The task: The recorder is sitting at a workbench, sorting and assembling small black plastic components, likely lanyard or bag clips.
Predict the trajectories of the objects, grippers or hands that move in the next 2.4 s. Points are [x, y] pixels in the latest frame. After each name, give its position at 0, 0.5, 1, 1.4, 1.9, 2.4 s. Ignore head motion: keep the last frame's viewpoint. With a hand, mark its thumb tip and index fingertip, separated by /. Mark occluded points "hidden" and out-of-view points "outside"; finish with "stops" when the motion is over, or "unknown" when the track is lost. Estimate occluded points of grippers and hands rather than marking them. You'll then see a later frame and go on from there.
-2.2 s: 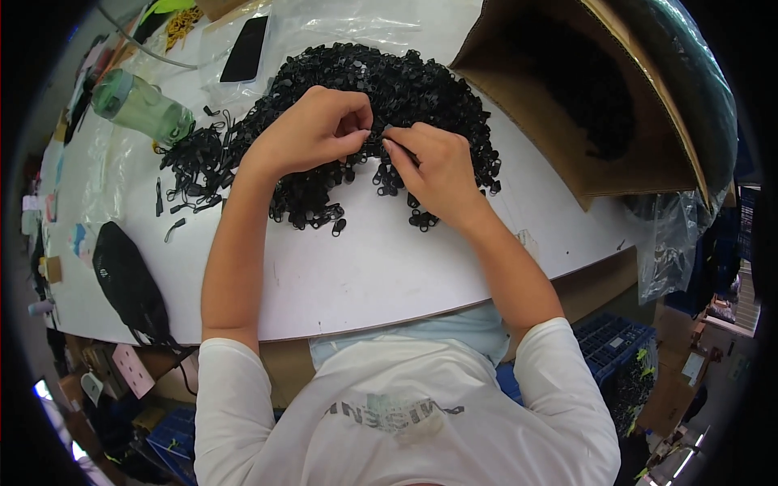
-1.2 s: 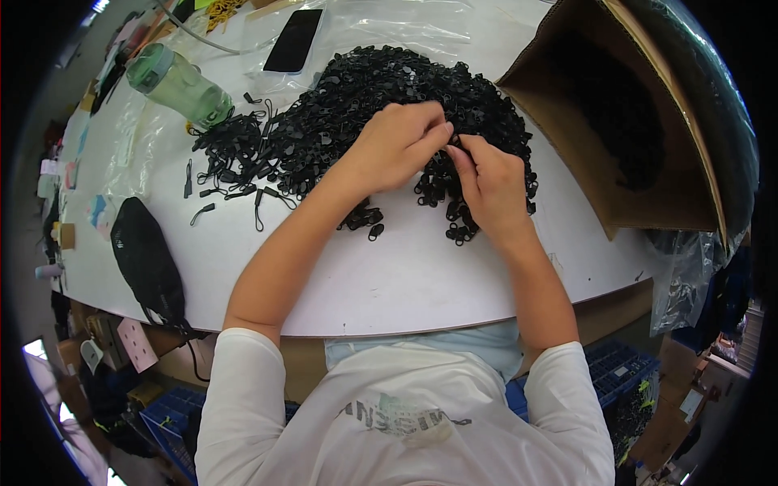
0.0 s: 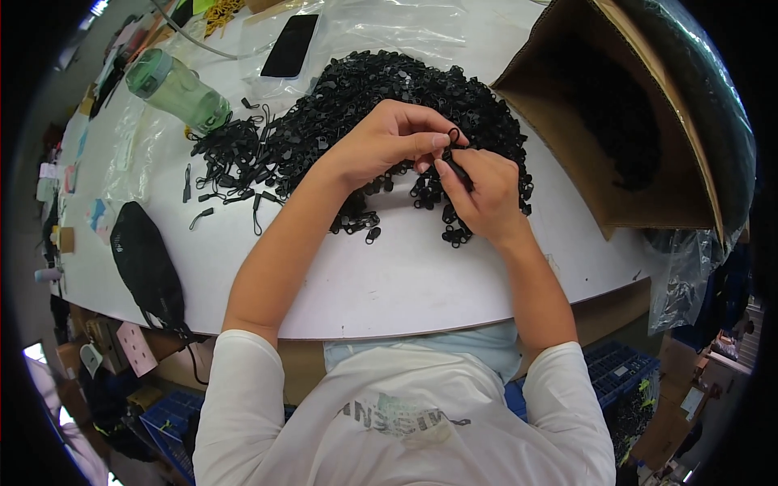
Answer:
black cord zipper pull: [456, 164] [459, 154] [448, 155] [456, 152] [441, 150] [431, 151]
left hand: [448, 142]/[457, 141] [437, 145]/[440, 141] [435, 157]/[447, 145] [439, 154]/[452, 138] [445, 157]/[439, 150] [424, 152]/[410, 153]

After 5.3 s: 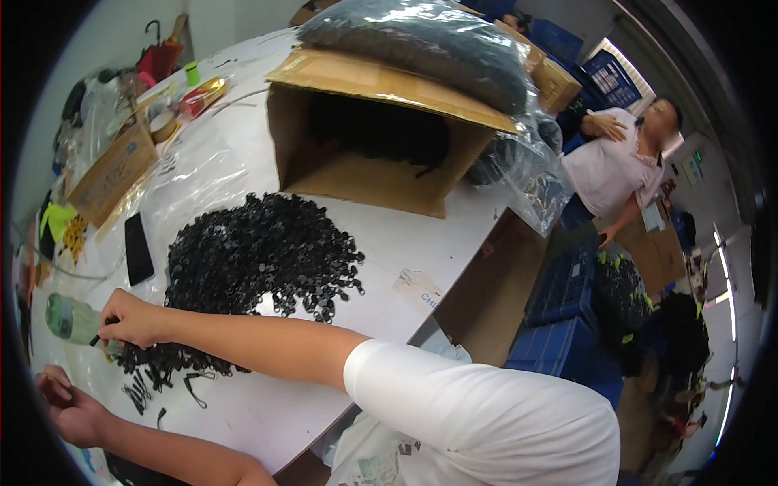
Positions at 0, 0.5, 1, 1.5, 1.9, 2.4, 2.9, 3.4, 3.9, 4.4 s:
bunch of black cord pulls: [97, 338] [267, 246] [282, 251] [279, 258] [259, 259] [278, 266] [270, 297] [268, 290] [271, 305] [276, 295]
small black plastic clip: hidden hidden hidden hidden [258, 306] [266, 297] [257, 297] [243, 298] [254, 302] [261, 295]
right hand: [107, 336]/[112, 345] [242, 222]/[255, 243] [261, 229]/[262, 241] [253, 236]/[243, 234] [243, 264]/[247, 272] [265, 266]/[267, 270] [269, 300]/[264, 295] [259, 294]/[257, 289] [269, 306]/[262, 301] [270, 300]/[266, 296]

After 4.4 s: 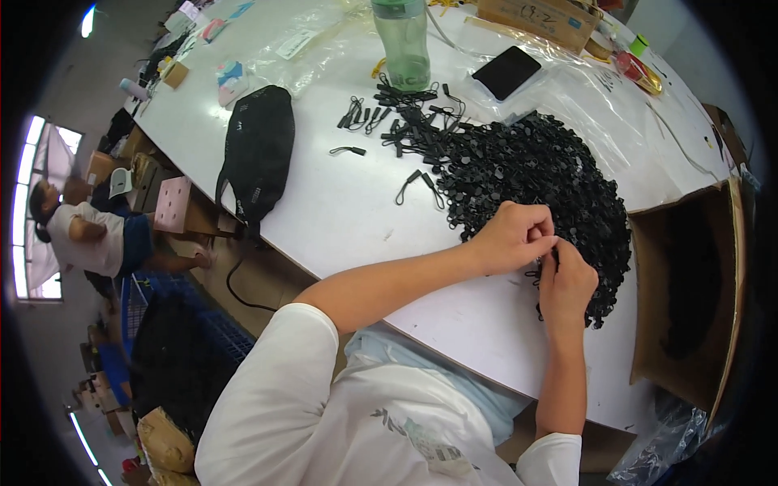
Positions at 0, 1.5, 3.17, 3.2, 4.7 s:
bunch of black cord pulls: [554, 255] [561, 253] [561, 267] [561, 266] [657, 303]
left hand: [553, 241]/[542, 240] [546, 242]/[552, 234] [545, 243]/[542, 242] [545, 243]/[542, 243] [525, 218]/[515, 219]
right hand: [547, 250]/[550, 244] [554, 248]/[558, 250] [543, 260]/[544, 267] [543, 260]/[542, 269] [664, 275]/[658, 269]

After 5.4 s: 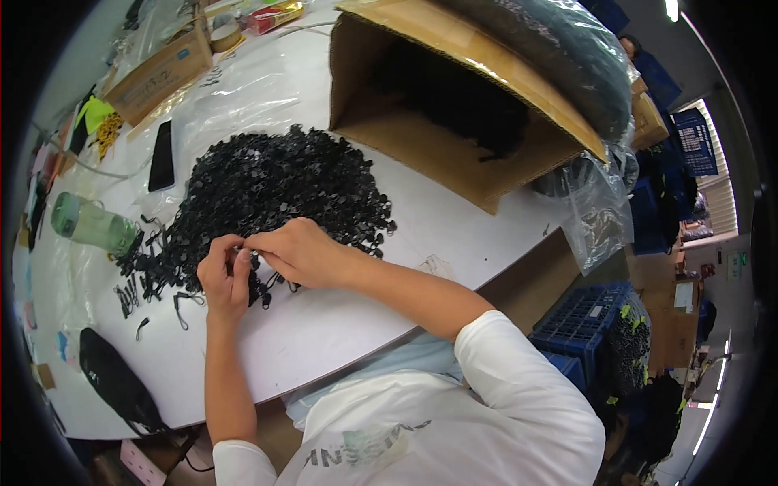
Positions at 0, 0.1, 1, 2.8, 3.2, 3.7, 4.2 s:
small black plastic clip: [241, 248] [241, 246] [260, 244] [265, 242] [272, 238] stops
black cord zipper pull: hidden hidden [269, 242] [287, 242] [294, 233] [295, 243] [295, 245]
black looped cord pull: hidden hidden [295, 269] hidden [290, 305] stops
left hand: [244, 246]/[240, 240] [243, 245]/[238, 243] [254, 248]/[248, 254] [260, 239]/[253, 243] [266, 239]/[259, 241] stops
right hand: [261, 251]/[253, 246] [265, 257]/[249, 239] [272, 247]/[276, 246] [274, 241]/[274, 237] [280, 234]/[287, 235] [281, 241]/[279, 237] [283, 243]/[277, 240]

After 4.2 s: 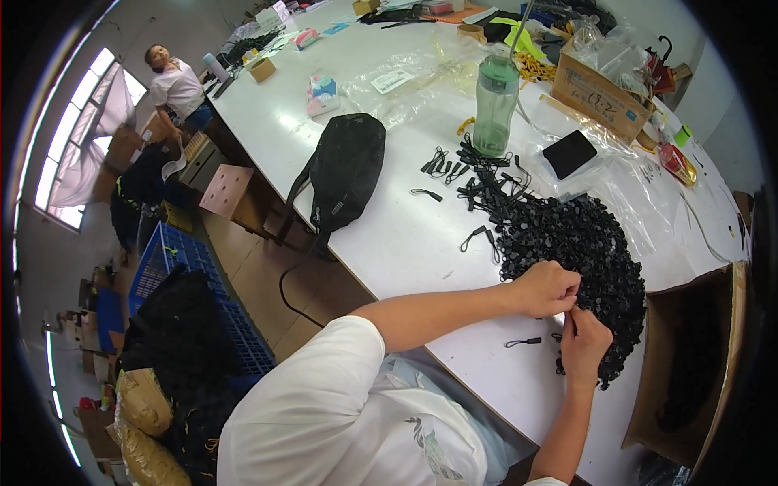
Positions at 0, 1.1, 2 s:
left hand: [570, 300]/[565, 295] [579, 298]/[567, 299] [584, 300]/[583, 299]

